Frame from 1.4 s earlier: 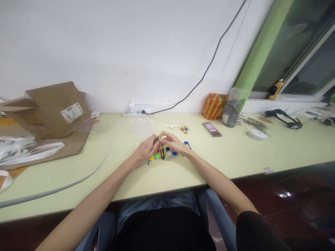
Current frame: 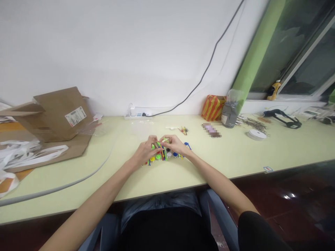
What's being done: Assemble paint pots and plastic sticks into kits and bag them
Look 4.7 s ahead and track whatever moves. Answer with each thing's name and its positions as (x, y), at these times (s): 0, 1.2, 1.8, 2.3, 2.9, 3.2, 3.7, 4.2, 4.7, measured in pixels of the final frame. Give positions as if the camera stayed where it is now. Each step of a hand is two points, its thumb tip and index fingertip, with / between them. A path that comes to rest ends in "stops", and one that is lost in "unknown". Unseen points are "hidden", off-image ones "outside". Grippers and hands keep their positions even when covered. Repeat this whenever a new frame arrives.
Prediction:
green paint pot: (164, 141) (188, 146) stops
green plastic stick: (160, 143) (191, 141) (192, 141) (192, 140) (194, 143) (194, 143) (194, 144) (194, 146) (193, 148)
left hand: (162, 148)/(157, 141) (131, 141)/(131, 141) stops
right hand: (160, 145)/(160, 144) (190, 148)/(189, 147) (188, 147)/(189, 146) (191, 144)/(191, 143) (192, 142)/(192, 142) (192, 145)/(191, 142) (193, 145)/(194, 144) (191, 148)/(194, 146) (190, 147)/(194, 147)

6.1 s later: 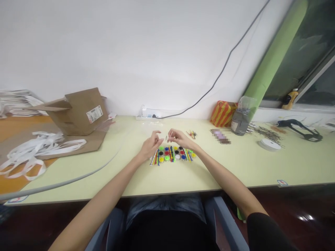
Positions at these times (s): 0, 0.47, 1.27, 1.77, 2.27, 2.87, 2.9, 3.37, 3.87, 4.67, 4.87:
white paint pot: (167, 137) (166, 143) (170, 143) (169, 143) (170, 145) (154, 141) stops
white plastic stick: (166, 137) (166, 142) (171, 142) (172, 142) (172, 142) (194, 137) (195, 138) (201, 149) (203, 151) stops
left hand: (162, 139)/(161, 134) (166, 141)/(165, 144) (170, 146)/(168, 144) (170, 148)/(171, 144) (171, 148)/(168, 149) (157, 140)/(155, 141) (156, 139)/(154, 141) (154, 138)/(152, 140) (155, 139)/(154, 141) stops
right hand: (167, 138)/(168, 138) (167, 146)/(166, 145) (171, 143)/(170, 141) (170, 145)/(171, 143) (171, 146)/(173, 146) (191, 130)/(193, 136) (191, 131)/(194, 137) (196, 145)/(202, 147) (199, 149)/(203, 151) (199, 149)/(205, 151) (200, 150)/(206, 151)

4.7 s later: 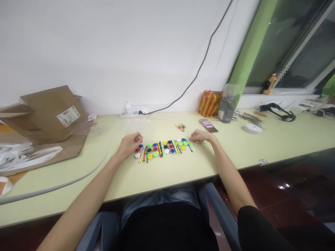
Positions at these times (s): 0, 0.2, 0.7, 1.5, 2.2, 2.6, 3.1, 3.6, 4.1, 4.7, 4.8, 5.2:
white paint pot: (139, 139) (139, 139) (141, 138) (160, 144) (190, 146) (189, 146) stops
left hand: (142, 138)/(141, 141) (142, 138)/(141, 141) (147, 138)/(143, 136) (160, 147)/(156, 147) (145, 138)/(144, 144) (145, 138)/(144, 144) (146, 139)/(143, 145) (146, 139)/(142, 145) stops
right hand: (188, 141)/(194, 143) (189, 143)/(195, 143) (184, 133)/(188, 137) (162, 143)/(162, 143) (192, 147)/(190, 146) (191, 150)/(193, 149) (190, 150)/(192, 148) (189, 149)/(192, 148) (187, 138)/(195, 140) (188, 133)/(190, 137) (187, 130)/(187, 132) (177, 129)/(177, 129)

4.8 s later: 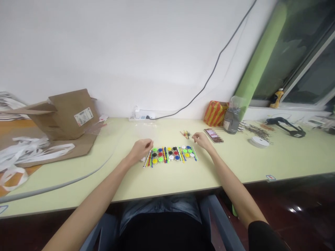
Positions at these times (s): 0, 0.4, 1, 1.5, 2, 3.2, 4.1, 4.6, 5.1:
red paint pot: (185, 135) (182, 135) (159, 141) (159, 145) (160, 146) (151, 144) (151, 141) (154, 143) (156, 145)
red plastic stick: (182, 133) (179, 134) (159, 139) (160, 146) (161, 147) (198, 148) (195, 153) stops
left hand: (152, 143)/(147, 149) (151, 143)/(146, 149) (158, 144)/(159, 137) (161, 148)/(158, 147) (162, 149)/(161, 148) (155, 143)/(153, 143) (155, 143)/(154, 140) (157, 144)/(155, 141) (160, 147)/(156, 143)
right hand: (193, 137)/(192, 140) (182, 135)/(182, 135) (159, 141)/(160, 143) (160, 145)/(160, 146) (161, 146)/(162, 146) (190, 142)/(197, 148) (189, 148)/(195, 152) (189, 144)/(193, 149) (184, 138)/(186, 143)

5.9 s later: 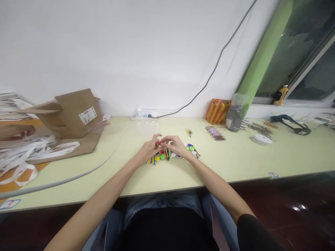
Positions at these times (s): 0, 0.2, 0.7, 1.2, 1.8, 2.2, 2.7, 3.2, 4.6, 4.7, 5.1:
red paint pot: (160, 144) (171, 136) (198, 144) (200, 144) (198, 145) stops
black paint pot: (190, 132) (190, 132) (190, 132) (190, 132) (190, 132) (192, 131) (191, 128) (164, 138) (160, 143) stops
black plastic stick: (190, 135) (190, 135) (190, 135) (190, 135) (190, 135) (192, 132) (188, 128) (163, 135) (162, 143) (163, 143) (165, 141)
left hand: (163, 147)/(163, 137) (161, 145)/(161, 134) (157, 144)/(161, 134) (157, 143)/(161, 134) (157, 144)/(161, 136) (157, 144)/(162, 137) (157, 145)/(162, 138) (163, 143)/(165, 136) (164, 147)/(163, 145) stops
right hand: (161, 144)/(161, 144) (172, 136)/(172, 137) (200, 146)/(200, 146) (200, 146)/(200, 145) (193, 133)/(194, 130) (192, 132)/(193, 131) (192, 129)/(190, 128) (166, 137)/(164, 139) (165, 144)/(163, 145) (165, 144)/(164, 144) (164, 143)/(166, 143)

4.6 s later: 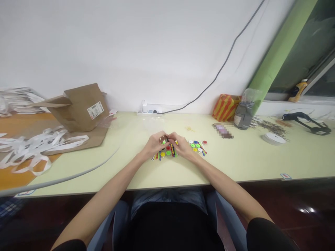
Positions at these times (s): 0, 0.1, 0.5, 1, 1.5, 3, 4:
black paint pot: (166, 138) (167, 138) (168, 139) (164, 137) (162, 137) (166, 135) (194, 129)
black plastic stick: (168, 139) (169, 139) (171, 137) (180, 133) (203, 137) (205, 148) (205, 148)
left hand: (170, 143)/(168, 140) (170, 142)/(169, 140) (170, 141)/(171, 141) (167, 139)/(167, 140) (166, 138)/(165, 139) (168, 139)/(169, 131) (166, 138)/(166, 125)
right hand: (170, 140)/(169, 141) (171, 140)/(170, 140) (170, 139)/(172, 138) (178, 130)/(180, 135) (199, 128)/(203, 136) (173, 138)/(171, 138) (195, 130)/(194, 130)

